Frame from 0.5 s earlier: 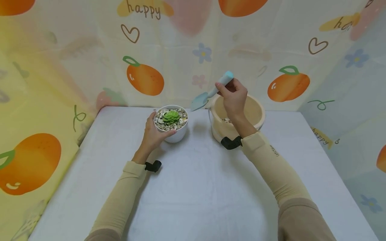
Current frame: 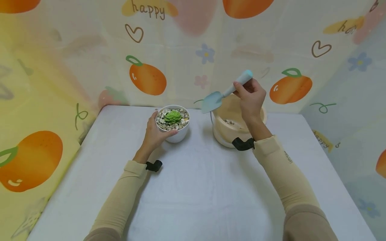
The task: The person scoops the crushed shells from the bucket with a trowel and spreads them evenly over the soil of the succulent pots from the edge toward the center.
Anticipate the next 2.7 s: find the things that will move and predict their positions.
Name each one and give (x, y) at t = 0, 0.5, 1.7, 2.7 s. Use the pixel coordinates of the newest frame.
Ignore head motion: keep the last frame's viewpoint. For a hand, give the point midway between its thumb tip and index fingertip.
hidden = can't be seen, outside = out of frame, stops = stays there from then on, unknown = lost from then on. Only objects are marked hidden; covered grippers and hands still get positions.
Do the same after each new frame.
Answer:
light blue trowel: (228, 92) (242, 91) (246, 106) (239, 114)
right hand: (232, 80) (249, 80) (246, 96) (240, 104)

